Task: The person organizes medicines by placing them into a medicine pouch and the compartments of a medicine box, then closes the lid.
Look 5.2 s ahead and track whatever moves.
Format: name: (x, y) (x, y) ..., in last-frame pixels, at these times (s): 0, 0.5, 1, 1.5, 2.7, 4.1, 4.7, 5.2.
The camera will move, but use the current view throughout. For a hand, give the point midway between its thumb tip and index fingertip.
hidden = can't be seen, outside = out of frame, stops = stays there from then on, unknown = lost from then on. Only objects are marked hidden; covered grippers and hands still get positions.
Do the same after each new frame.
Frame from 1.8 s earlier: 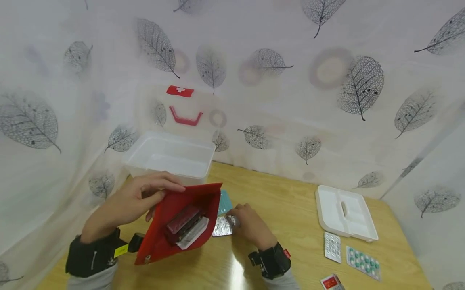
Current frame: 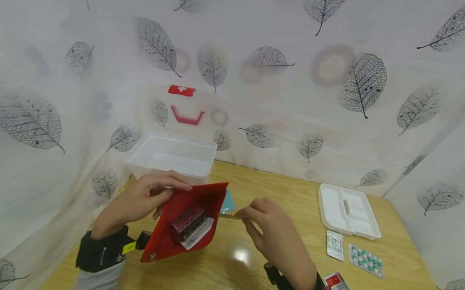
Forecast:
red zippered medicine pouch: (185, 221) (186, 225) (187, 225) (188, 226) (186, 226) (174, 216) stops
blister pack of red and yellow capsules: (232, 216) (207, 235) (194, 236) (191, 230) (186, 230) (174, 218) stops
light blue flat packet: (227, 203) (227, 203) (227, 203) (227, 203) (227, 203) (220, 208) (220, 215) (219, 215)
left hand: (181, 191) (184, 195) (187, 196) (188, 197) (187, 197) (165, 186) stops
right hand: (240, 221) (221, 232) (200, 234) (198, 229) (193, 229) (216, 219) (218, 222) (228, 218)

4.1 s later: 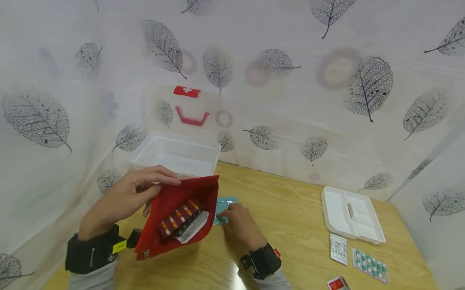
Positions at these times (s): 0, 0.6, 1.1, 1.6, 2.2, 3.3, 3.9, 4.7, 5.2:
red zippered medicine pouch: (179, 216) (181, 218) (181, 218) (183, 217) (186, 220) (185, 223) (190, 227) (197, 224) (203, 215)
blister pack of red and yellow capsules: (179, 218) (181, 221) (181, 220) (183, 219) (186, 221) (187, 223) hidden hidden hidden
light blue flat packet: (225, 209) (224, 216) (224, 215) (246, 198) (253, 199) (196, 233) (194, 227) (203, 223) (210, 209)
left hand: (171, 186) (174, 187) (174, 187) (176, 188) (181, 189) (188, 193) (191, 196) (195, 192) (196, 186)
right hand: (220, 220) (221, 223) (232, 219) (254, 202) (262, 208) (209, 226) (206, 227) (193, 238) (185, 248)

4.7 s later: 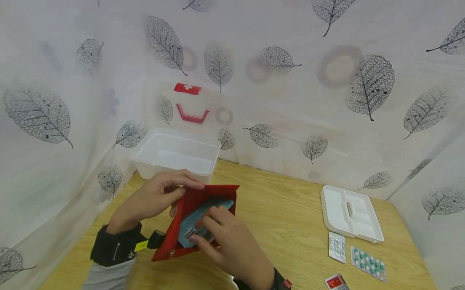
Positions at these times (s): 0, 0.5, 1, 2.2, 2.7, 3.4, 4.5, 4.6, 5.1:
red zippered medicine pouch: (197, 221) (203, 212) (204, 221) (238, 203) (241, 202) (232, 206) (225, 201) stops
light blue flat packet: (203, 220) (209, 206) (211, 215) (254, 203) (257, 204) hidden hidden hidden hidden
left hand: (194, 189) (196, 184) (204, 192) (218, 209) (218, 211) (213, 206) (195, 197) (192, 196) (187, 193)
right hand: (192, 235) (185, 244) (189, 247) (218, 214) (219, 215) (230, 212) (257, 199) (261, 198) (271, 196)

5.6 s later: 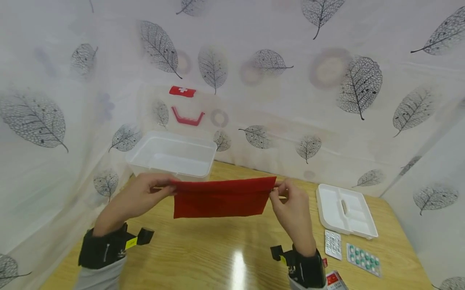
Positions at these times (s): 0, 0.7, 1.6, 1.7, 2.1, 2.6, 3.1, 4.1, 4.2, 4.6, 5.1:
red zippered medicine pouch: (222, 198) (218, 208) (207, 214) (205, 213) (193, 214) (143, 164) (161, 141) (181, 157) (180, 158) (181, 160) (180, 162)
left hand: (179, 188) (192, 199) (225, 212) (222, 215) (210, 218) (155, 170) (172, 140) (191, 155) (193, 157) (197, 168) (197, 169)
right hand: (275, 194) (255, 198) (232, 208) (230, 210) (218, 211) (206, 187) stops

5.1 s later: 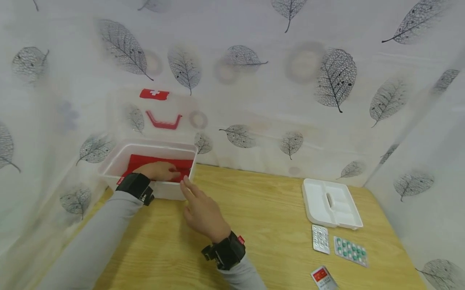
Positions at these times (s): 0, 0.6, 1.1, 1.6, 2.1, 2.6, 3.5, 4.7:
white compartment tray: (332, 203) (332, 203) (332, 203) (331, 202) (328, 201) (299, 198) (245, 220) (231, 239)
left hand: (178, 174) (188, 166) (241, 191) (292, 213) (307, 222) (278, 218) (215, 217) (210, 208)
right hand: (182, 195) (203, 195) (322, 201) (358, 210) (350, 206) (323, 207) (254, 259) (233, 262)

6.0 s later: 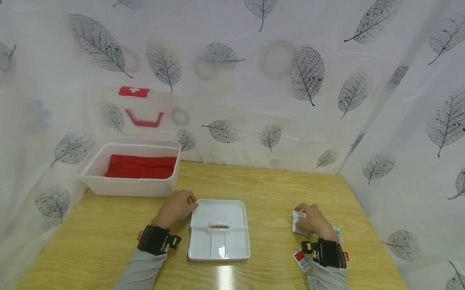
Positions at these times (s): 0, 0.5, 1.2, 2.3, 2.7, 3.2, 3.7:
small silver blister pack: (299, 223) (295, 222) (258, 219) (237, 242) stops
right hand: (298, 218) (294, 214) (258, 208) (236, 231) (238, 231) (243, 225) (300, 223)

